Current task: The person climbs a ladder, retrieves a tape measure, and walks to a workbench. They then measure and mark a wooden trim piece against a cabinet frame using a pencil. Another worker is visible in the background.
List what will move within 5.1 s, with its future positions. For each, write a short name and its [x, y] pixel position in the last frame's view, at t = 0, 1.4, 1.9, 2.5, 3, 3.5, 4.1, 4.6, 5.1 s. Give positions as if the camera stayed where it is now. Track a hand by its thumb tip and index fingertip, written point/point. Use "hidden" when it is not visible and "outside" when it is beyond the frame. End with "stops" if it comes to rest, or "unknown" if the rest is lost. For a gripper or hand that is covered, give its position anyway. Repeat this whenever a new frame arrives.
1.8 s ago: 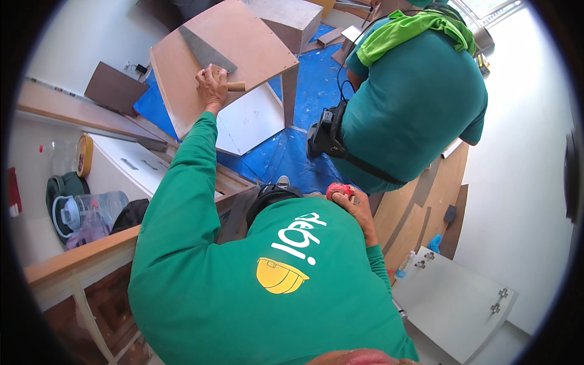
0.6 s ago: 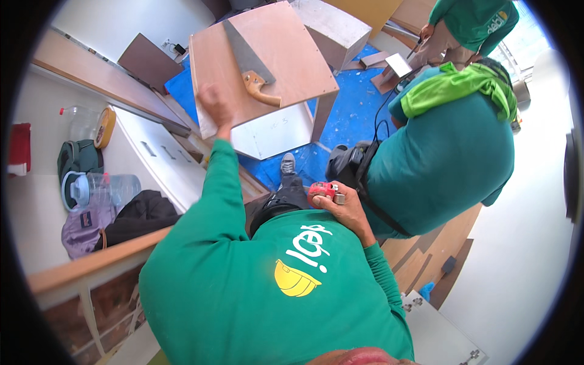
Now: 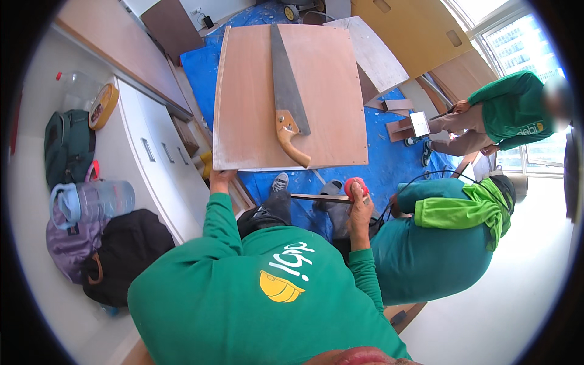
red tape measure: [356, 188] [368, 151] [366, 81] [366, 70] [379, 51] [387, 31] [359, 13] outside outside
long wooden trim strip: [319, 198] [339, 157] [351, 99] [357, 92] [370, 71] [375, 40] [350, 21] [311, 7] [292, 3]
right hand: [357, 183]/[354, 184] [369, 145]/[365, 146] [363, 75]/[363, 78] [364, 65]/[364, 70] [377, 46]/[374, 50] [386, 27]/[381, 33] [358, 11]/[356, 16] outside outside

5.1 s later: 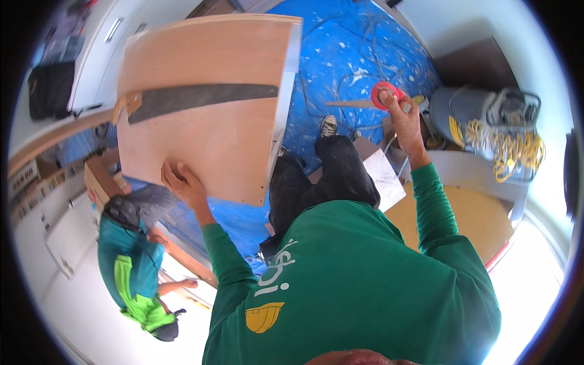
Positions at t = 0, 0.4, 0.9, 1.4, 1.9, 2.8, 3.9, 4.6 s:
red tape measure: [387, 96] [336, 117] [320, 113] [328, 103] [319, 138] [315, 202] [218, 163] [218, 163]
long wooden trim strip: [351, 104] [317, 114] [325, 123] [331, 130] [331, 150] [322, 166] [283, 154] [296, 154]
left hand: [182, 162]/[166, 159] [178, 173]/[177, 165] [170, 187]/[177, 167] [172, 158]/[164, 143] [281, 186]/[260, 191] [328, 150]/[319, 144] [298, 158]/[289, 157] [310, 154]/[302, 153]
right hand: [382, 95]/[379, 93] [330, 123]/[335, 116] [318, 120]/[317, 111] [324, 102]/[321, 94] [316, 137]/[318, 129] [316, 200]/[310, 193] [257, 138]/[241, 125] [357, 91]/[360, 88]

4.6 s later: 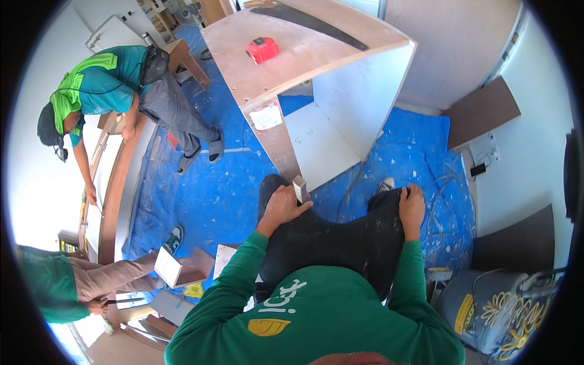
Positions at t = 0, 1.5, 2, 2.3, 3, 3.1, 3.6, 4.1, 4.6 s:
long wooden trim strip: [300, 190] [369, 110] [378, 106] [383, 106] [383, 108] [383, 108] [357, 153] [322, 172] [328, 167]
yellow pencil: [407, 192] [412, 196] [410, 194] [408, 191] [407, 192] [407, 192] [409, 194] [413, 185] [417, 177]
left hand: [312, 203]/[305, 196] [376, 106]/[367, 104] [388, 84]/[381, 79] [393, 82]/[384, 74] [396, 83]/[385, 74] [396, 83]/[384, 76] [364, 156]/[361, 147] [325, 176]/[326, 170] [336, 169]/[335, 163]
right hand: [406, 188]/[410, 189] [411, 190]/[412, 194] [409, 189]/[410, 193] [406, 188]/[408, 192] [406, 188]/[407, 191] [406, 189]/[407, 191] [408, 189]/[409, 193] [409, 161]/[410, 152] [420, 169]/[425, 173]

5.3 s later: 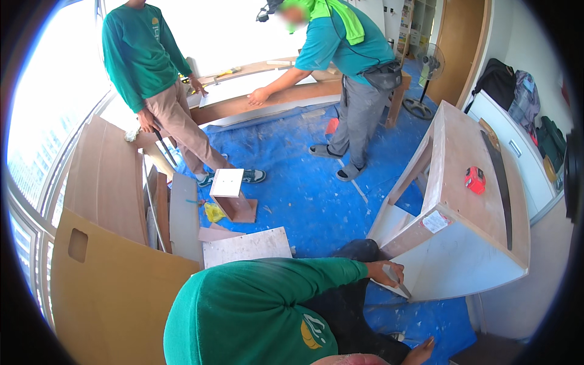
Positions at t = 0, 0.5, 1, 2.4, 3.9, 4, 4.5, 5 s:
long wooden trim strip: [397, 281] [396, 283] [396, 283] [390, 281] [393, 284] [393, 287] [406, 284] [385, 225]
yellow pencil: [427, 343] [427, 344] [429, 343] [425, 344] [431, 340] [431, 335] [434, 328] [424, 338]
left hand: [396, 288]/[400, 284] [396, 289]/[400, 285] [395, 289]/[400, 285] [392, 289]/[395, 285] [396, 288]/[400, 289] [394, 291]/[399, 290] [400, 294]/[406, 290] [398, 239]/[403, 231]
right hand: [422, 346]/[428, 342] [432, 338]/[426, 343] [426, 338]/[428, 341] [429, 337]/[422, 344] [433, 333]/[429, 338] [433, 328]/[429, 336] [433, 322]/[433, 325] [417, 335]/[423, 326]

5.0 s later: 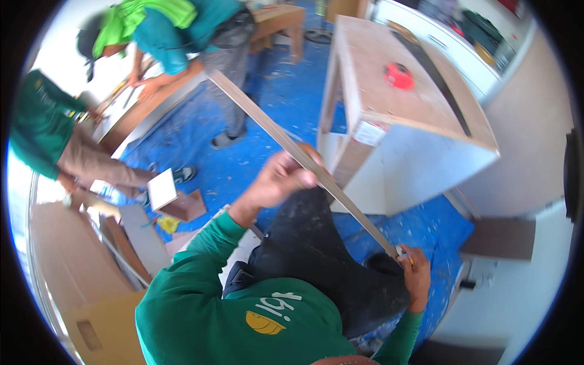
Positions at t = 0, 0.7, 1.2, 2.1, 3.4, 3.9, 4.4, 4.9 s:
long wooden trim strip: [308, 164] [369, 111] [367, 94] [394, 76] [376, 124] [352, 143] [347, 160] [325, 175]
yellow pencil: [411, 260] [416, 215] [442, 205] [480, 186] [381, 274] [364, 286] [353, 294] hidden
left hand: [317, 179]/[322, 168] [355, 33]/[359, 37] [347, 35]/[356, 34] [357, 37]/[363, 38] [355, 13]/[365, 17] outside outside/[340, 4] [298, 19]/[322, 45]
right hand: [402, 259]/[405, 248] [396, 212]/[382, 183] [422, 192]/[428, 134] [453, 164]/[464, 107] [369, 264]/[369, 248] [362, 280]/[342, 281] [351, 288]/[331, 291] [333, 301]/[320, 311]

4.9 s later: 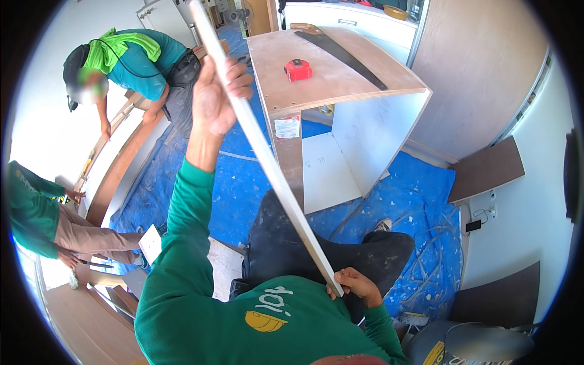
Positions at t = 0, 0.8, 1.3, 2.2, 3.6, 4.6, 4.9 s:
long wooden trim strip: [265, 155] [208, 170] [212, 169] [339, 203] [269, 194] [265, 202] [275, 197]
left hand: [207, 54]/[226, 65] [144, 89]/[174, 105] [147, 92]/[181, 94] [323, 220]/[324, 213] [282, 208]/[283, 202] [281, 208]/[280, 204] [287, 205]/[286, 202]
right hand: [335, 276]/[330, 292] [286, 244]/[290, 270] [288, 237]/[291, 264] [417, 205]/[410, 214] [366, 214]/[370, 215] [361, 205]/[361, 208] [388, 115]/[386, 92]

